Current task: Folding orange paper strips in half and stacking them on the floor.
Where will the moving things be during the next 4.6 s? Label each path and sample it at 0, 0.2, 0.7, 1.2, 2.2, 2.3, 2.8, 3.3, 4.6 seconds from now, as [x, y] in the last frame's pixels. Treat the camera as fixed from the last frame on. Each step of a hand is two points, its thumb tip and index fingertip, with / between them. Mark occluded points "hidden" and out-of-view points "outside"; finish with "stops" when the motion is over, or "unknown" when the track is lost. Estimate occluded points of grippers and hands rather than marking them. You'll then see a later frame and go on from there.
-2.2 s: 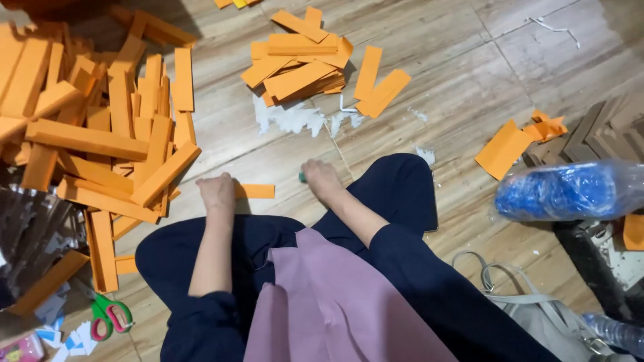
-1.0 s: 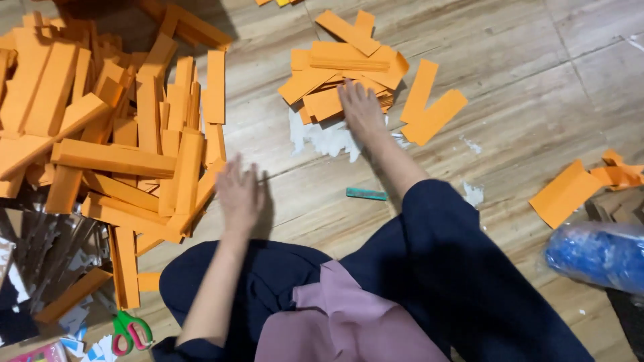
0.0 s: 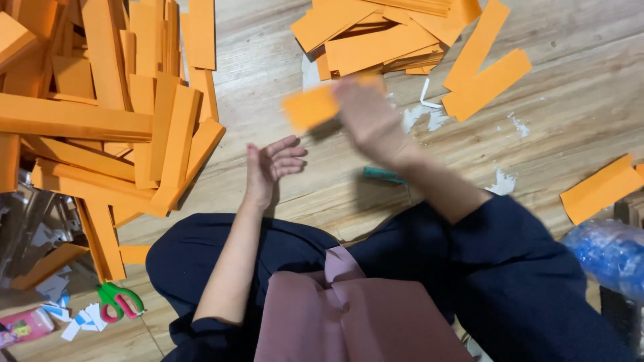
orange paper strip: [332, 100] [307, 158] [315, 166] [322, 158] [319, 177] [321, 170] [306, 185] [333, 194] [329, 185]
left hand: [248, 143]/[294, 139] [284, 161]/[284, 151] [290, 185]/[290, 173] [293, 176]/[293, 168] [287, 191]/[287, 188] [289, 188]/[287, 184] [281, 191]/[282, 181] [302, 200]/[299, 195] [296, 200]/[296, 203]
right hand: [341, 108]/[331, 92] [315, 168]/[301, 161] [351, 160]/[349, 152] [351, 155]/[353, 145] [354, 172]/[354, 169] [349, 170]/[352, 163] [326, 215]/[329, 190] [331, 193]/[333, 188] [324, 192]/[331, 193]

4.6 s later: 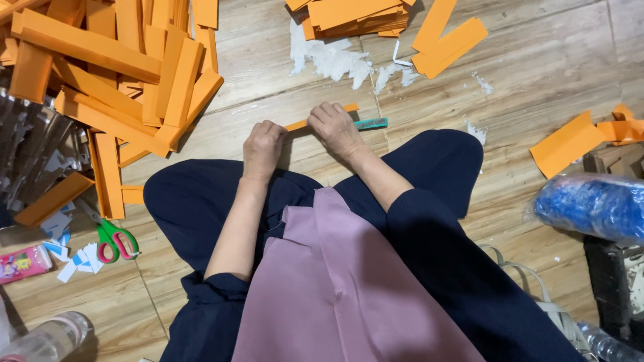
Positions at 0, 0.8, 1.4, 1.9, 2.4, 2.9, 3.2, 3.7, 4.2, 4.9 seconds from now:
orange paper strip: [312, 120] [313, 109] [309, 103] [312, 129] [295, 135] [296, 135] [296, 136] [306, 128] [302, 117] [300, 121]
left hand: [284, 134]/[283, 135] [280, 129]/[280, 132] [267, 127]/[270, 126] [294, 151]/[291, 140] [310, 124]/[303, 132] [314, 129]/[307, 131] [315, 130]/[307, 131] [306, 134]/[291, 120] [269, 123]/[272, 122] [279, 132]/[278, 130]
right hand: [307, 122]/[314, 124] [308, 117]/[315, 119] [347, 85]/[341, 99] [329, 122]/[330, 116] [310, 117]/[306, 124] [313, 125]/[309, 121] [312, 121]/[309, 121] [322, 123]/[320, 117] [336, 109]/[333, 108] [290, 132]/[295, 129]

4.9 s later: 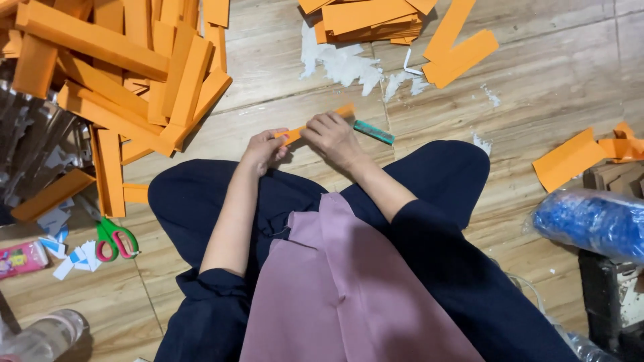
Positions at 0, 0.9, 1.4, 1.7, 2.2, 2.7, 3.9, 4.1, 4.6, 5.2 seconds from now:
orange paper strip: [310, 127] [316, 124] [317, 121] [322, 114] [319, 115] [319, 115] [315, 112] [314, 112] [307, 99] [312, 128]
left hand: [287, 136]/[285, 133] [298, 130]/[296, 131] [295, 129]/[294, 133] [291, 131]/[290, 135] [294, 133]/[292, 134] [292, 129]/[290, 131] [302, 125]/[302, 125] [302, 124]/[301, 125] [296, 113]/[264, 92] [316, 140]/[312, 136]
right hand: [301, 139]/[306, 135] [316, 123]/[321, 123] [313, 123]/[322, 125] [315, 124]/[322, 127] [312, 122]/[316, 125] [314, 121]/[318, 122] [318, 122]/[322, 119] [318, 122]/[321, 119] [324, 102]/[327, 104] [323, 122]/[325, 120]

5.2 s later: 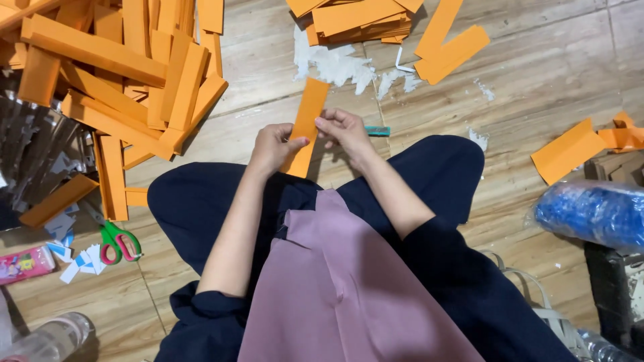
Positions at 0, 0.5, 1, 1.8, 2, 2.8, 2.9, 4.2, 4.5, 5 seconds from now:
orange paper strip: [306, 128] [312, 108] [312, 111] [303, 108] [304, 108] [311, 106] [309, 106] [313, 107] [296, 123] [299, 123]
left hand: [310, 139]/[307, 136] [297, 127]/[300, 122] [288, 130]/[286, 136] [287, 126]/[285, 130] [287, 126]/[285, 129] [294, 121]/[293, 123] [294, 123]/[293, 125] [295, 113]/[298, 115] [279, 131]/[280, 133] [302, 128]/[302, 130]
right hand: [316, 121]/[318, 119] [326, 106]/[327, 112] [305, 131]/[310, 124] [293, 118]/[297, 121] [293, 118]/[300, 120] [301, 123]/[305, 117] [308, 118]/[314, 115] [320, 109]/[327, 110] [304, 125]/[309, 124] [316, 122]/[322, 119]

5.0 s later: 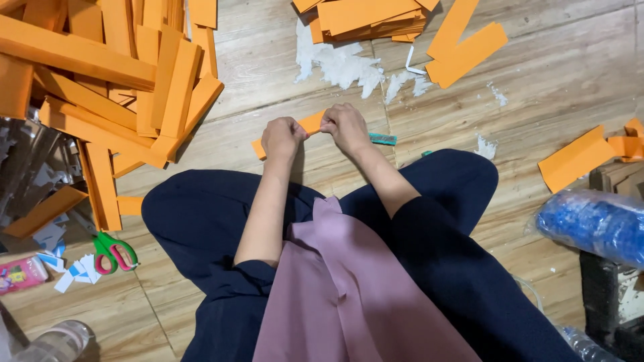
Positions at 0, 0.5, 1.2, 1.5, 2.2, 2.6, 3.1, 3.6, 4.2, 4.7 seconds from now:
orange paper strip: [300, 129] [296, 128] [298, 125] [295, 126] [291, 127] [291, 136] [292, 116] stops
green lighter: [377, 139] [377, 139] [377, 139] [377, 139] [377, 139] [377, 139] [377, 139] [377, 139] [371, 139] [317, 140]
left hand: [303, 134]/[302, 136] [296, 130]/[295, 126] [303, 134]/[294, 130] [291, 137]/[288, 137] [280, 148]/[274, 138] [267, 134]/[266, 137] [306, 128]/[303, 101] [313, 129]/[300, 87] [311, 148]/[297, 86] [309, 149]/[288, 83]
right hand: [318, 128]/[325, 125] [320, 125]/[325, 121] [335, 117]/[338, 115] [308, 159]/[307, 133] [304, 158]/[305, 129] [309, 139]/[309, 138] [304, 139]/[304, 144] [306, 142]/[316, 159] [353, 152]/[366, 129] [320, 142]/[313, 135]

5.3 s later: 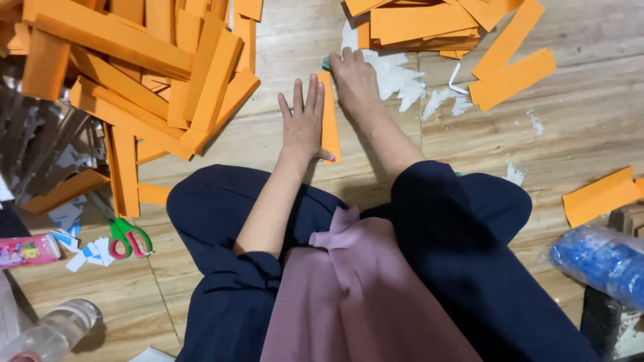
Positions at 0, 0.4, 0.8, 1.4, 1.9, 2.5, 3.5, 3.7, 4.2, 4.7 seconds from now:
orange paper strip: [327, 117] [326, 120] [327, 126] [325, 120] [322, 122] [342, 162] [340, 171] [338, 167] [234, 87] [48, 8]
green lighter: [340, 63] [345, 138] [359, 171] [341, 62] [390, 78] [390, 78] [390, 78] [390, 78] [390, 78] [390, 70]
left hand: [332, 161]/[322, 84] [327, 162]/[321, 88] [331, 168]/[319, 103] [330, 163]/[316, 98] [337, 166]/[314, 119] [318, 171]/[321, 165] [320, 176]/[317, 173] [297, 173]/[296, 173] [168, 114]/[182, 117] [100, 90]/[100, 86]
right hand: [352, 75]/[337, 60] [344, 136]/[339, 136] [355, 179]/[355, 170] [344, 69]/[338, 63] [330, 138]/[338, 132] [373, 169]/[385, 158] [371, 175]/[373, 173] [374, 171]/[372, 173] [357, 153]/[354, 166] [398, 82]/[412, 84]

